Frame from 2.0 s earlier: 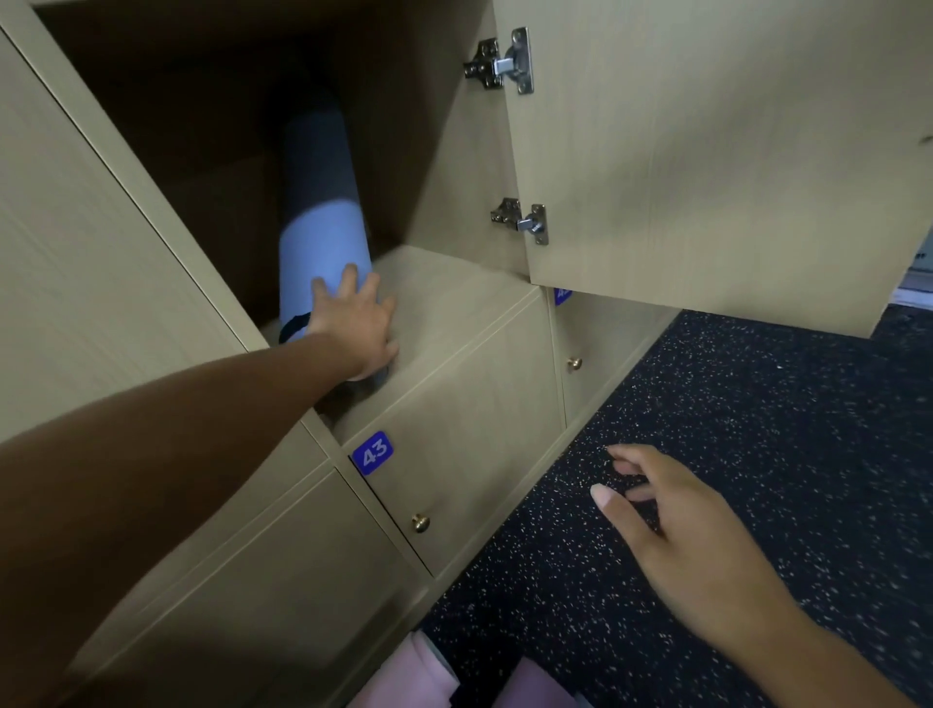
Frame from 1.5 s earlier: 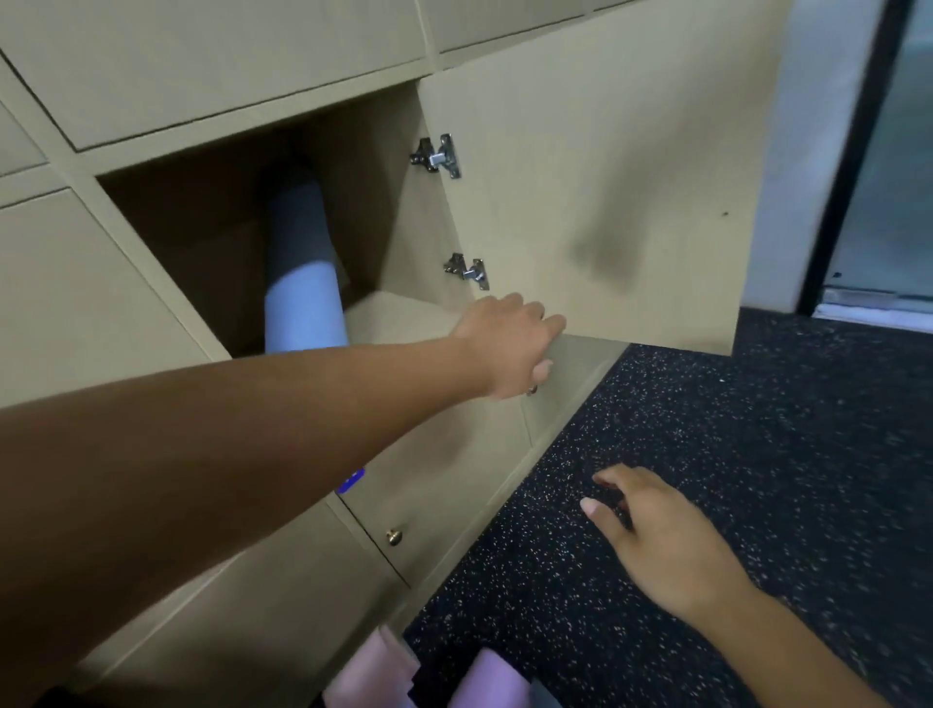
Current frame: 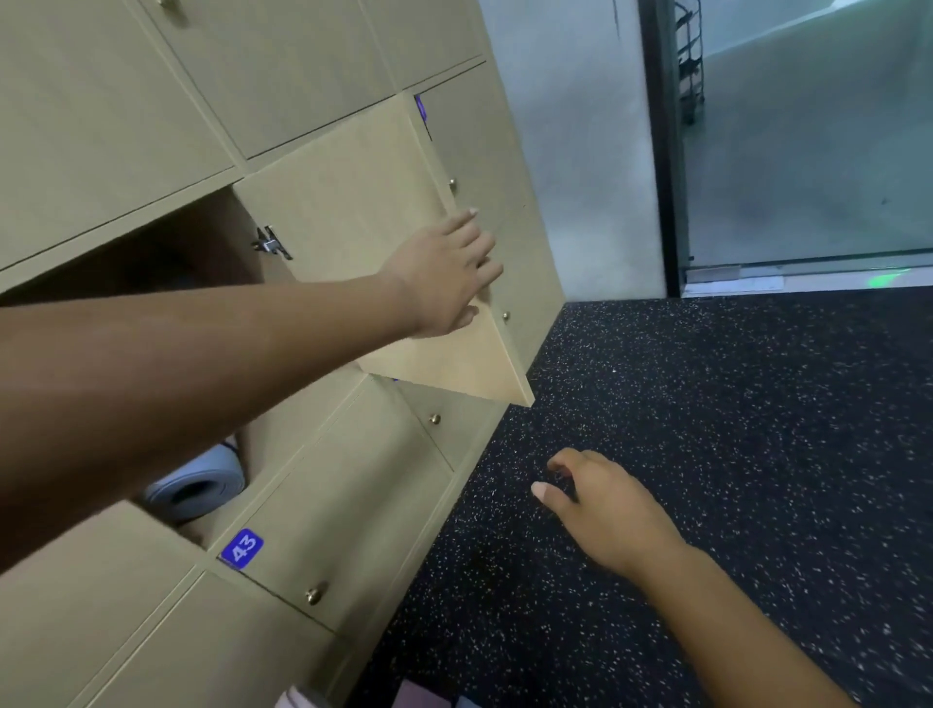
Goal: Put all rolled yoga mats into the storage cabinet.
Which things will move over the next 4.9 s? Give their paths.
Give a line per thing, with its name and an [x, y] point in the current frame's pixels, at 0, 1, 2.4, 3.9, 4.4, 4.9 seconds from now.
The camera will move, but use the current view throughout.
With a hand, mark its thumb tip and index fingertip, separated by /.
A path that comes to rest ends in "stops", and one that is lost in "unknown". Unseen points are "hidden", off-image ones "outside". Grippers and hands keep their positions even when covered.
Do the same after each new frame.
wooden locker door number 38: [386, 248] [185, 359] [130, 380] stops
wooden locker door number 43: [343, 504] [343, 504] [343, 504] [368, 507] [437, 492] [484, 444]
left hand: [474, 309]/[475, 263] [124, 520]/[135, 461] [236, 617]/[236, 590] [165, 654]/[185, 586] [242, 683]/[237, 645] [335, 634]/[326, 610]
right hand: [538, 477]/[550, 456] [402, 536]/[419, 514] [352, 614]/[366, 588] [350, 634]/[388, 621] [465, 579]/[482, 575] [519, 530]/[540, 532]

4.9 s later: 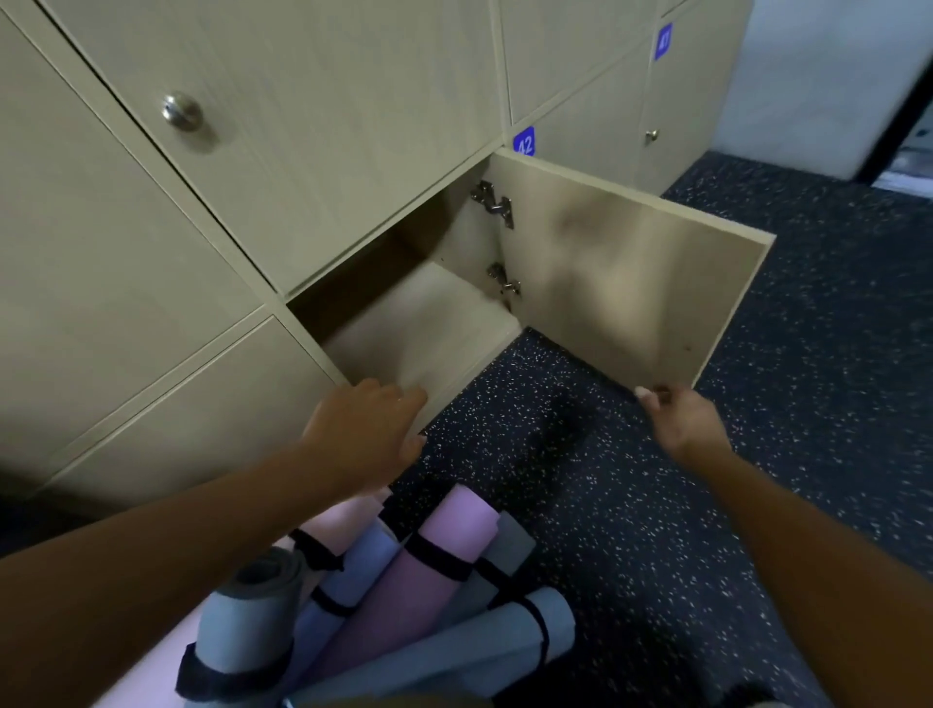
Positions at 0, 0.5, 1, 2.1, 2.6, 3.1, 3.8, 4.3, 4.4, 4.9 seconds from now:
wooden locker door number 43: [627, 277] [627, 257] stops
black rolled yoga mat: outside outside outside outside hidden [399, 496] [391, 473] [400, 391] [401, 375] [409, 341]
left hand: [433, 427]/[420, 399] [352, 433]/[347, 396] outside outside unknown
right hand: [642, 387]/[657, 396] [524, 374]/[539, 365] [394, 558]/[417, 522] [488, 599]/[511, 530] [530, 577]/[547, 534] [564, 396]/[429, 470] [401, 417]/[441, 402] [410, 383]/[434, 359] [419, 390]/[429, 374] [419, 420]/[431, 380]

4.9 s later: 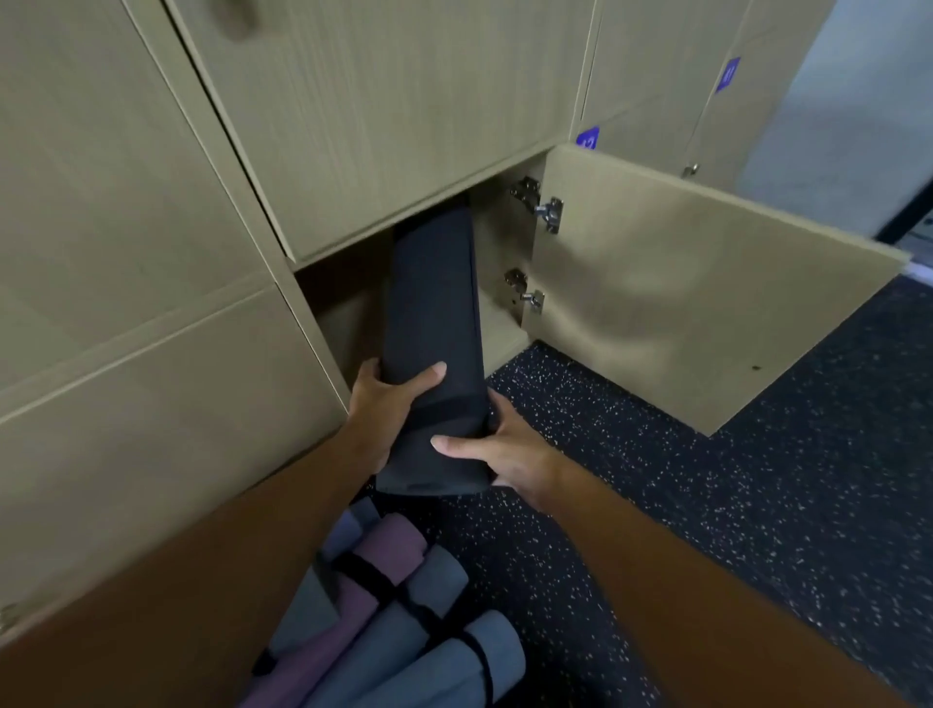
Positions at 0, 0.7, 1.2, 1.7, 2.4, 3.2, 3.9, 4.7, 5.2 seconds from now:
wooden locker door number 43: [700, 285] [700, 285] [700, 285] [700, 285] [700, 285] [700, 285] [700, 285] [665, 281] [633, 296]
black rolled yoga mat: [434, 343] [392, 295] [388, 297] [392, 312] [389, 318] [384, 288] [376, 287] [369, 317] [369, 317]
left hand: [445, 366]/[404, 359] [413, 324]/[360, 302] [417, 367]/[377, 329] [431, 412]/[420, 367] [419, 369]/[360, 341] [401, 354]/[355, 314] [415, 380]/[392, 329] [527, 392]/[487, 354] [558, 493]/[516, 448]
right hand: [437, 442]/[455, 394] [505, 462]/[520, 437] [500, 462]/[513, 439] [498, 474]/[510, 454] [500, 480]/[509, 462] [524, 482]/[533, 464] [525, 476]/[532, 457] [711, 245]/[730, 182] [752, 331]/[784, 237]

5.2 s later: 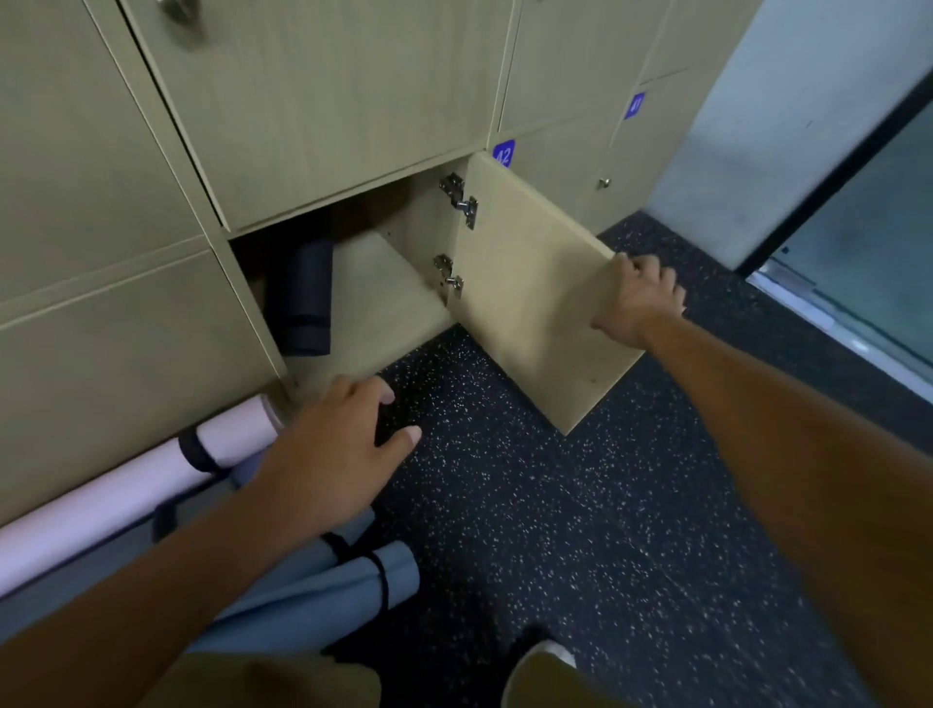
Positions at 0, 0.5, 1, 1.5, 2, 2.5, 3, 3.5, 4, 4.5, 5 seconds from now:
wooden locker door number 43: [539, 289] [426, 306] [385, 261] [374, 249] [278, 318] stops
wooden locker door number 37: [80, 146] [80, 146] [80, 146] [80, 146] [80, 146] [80, 146] [80, 146] [101, 15] [56, 28] [107, 101] [392, 62]
left hand: [417, 422]/[398, 393] [235, 491]/[222, 470] [286, 382]/[261, 383] [251, 400]/[246, 403] outside unknown
right hand: [598, 324]/[628, 255] [364, 332]/[432, 276] [307, 253]/[334, 252] [255, 221]/[290, 227] outside unknown

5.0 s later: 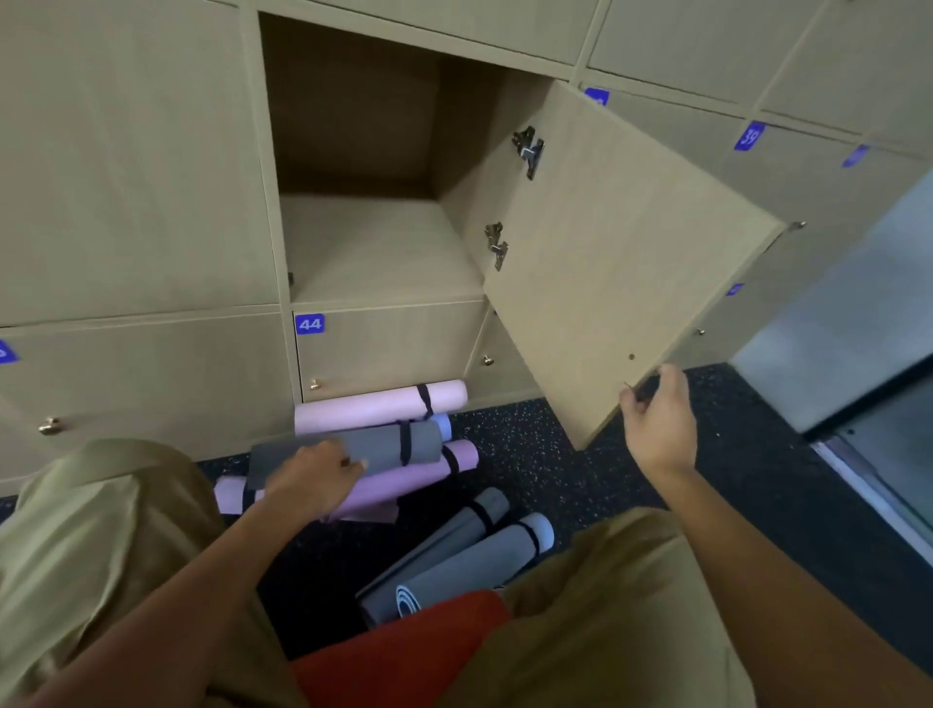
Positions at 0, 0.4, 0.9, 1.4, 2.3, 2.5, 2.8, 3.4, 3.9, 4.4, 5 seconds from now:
gray rolled yoga mat: [353, 450] [353, 450] [362, 448] [347, 459] [314, 469] [300, 466] [266, 474] [260, 491] [277, 458] [286, 403] [325, 302]
light pink rolled yoga mat: [382, 406] [382, 406] [382, 406] [382, 406] [382, 406] [382, 406] [376, 403] [388, 432] [424, 411] [456, 370] [422, 300]
left hand: [358, 459]/[345, 468] [392, 453]/[374, 451] [350, 426]/[335, 424] [341, 377]/[326, 381] [295, 449]/[285, 406] [270, 452]/[254, 420] [238, 463]/[230, 424] [218, 478]/[219, 440] [240, 456]/[246, 413] [228, 432]/[233, 395] [326, 312]/[315, 329]
right hand: [623, 388]/[646, 385] [616, 396]/[678, 372] [481, 437]/[534, 408] [392, 460]/[384, 415] [358, 451]/[351, 412] [346, 441]/[342, 394] [392, 428]/[393, 386] [406, 443]/[408, 414] [442, 431]/[454, 409] [446, 401]/[477, 393] [406, 283]/[428, 314]

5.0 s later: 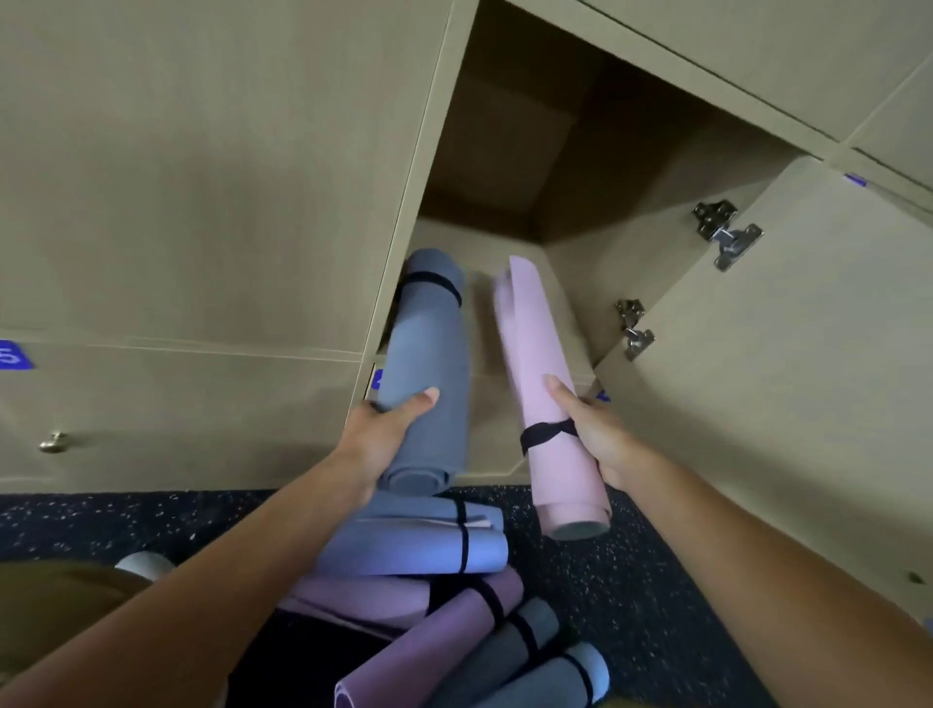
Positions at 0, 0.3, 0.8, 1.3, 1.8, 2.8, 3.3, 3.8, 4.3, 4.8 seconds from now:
gray rolled yoga mat: [426, 368] [439, 335] [441, 298] [437, 277] [443, 273] [439, 274] [436, 274] [427, 251] [424, 246] [427, 255]
light pink rolled yoga mat: [550, 394] [513, 367] [489, 316] [494, 309] [585, 288] [536, 340] [514, 315] [476, 271] [471, 251] [480, 241]
left hand: [437, 397]/[415, 411] [466, 376]/[421, 371] [480, 390]/[450, 329] [438, 352]/[448, 340] [504, 353]/[480, 298] [558, 342]/[521, 352] [475, 336]/[471, 351] [465, 337]/[450, 311] [460, 343]/[441, 303] [458, 377]/[451, 349]
right hand: [545, 376]/[546, 407] [512, 348]/[524, 374] [496, 303]/[514, 320] [508, 367]/[537, 351] [671, 286]/[709, 290] [539, 347]/[567, 316] [501, 335]/[531, 341] [491, 291]/[510, 298] [472, 303]/[475, 297] [482, 339]/[480, 330]

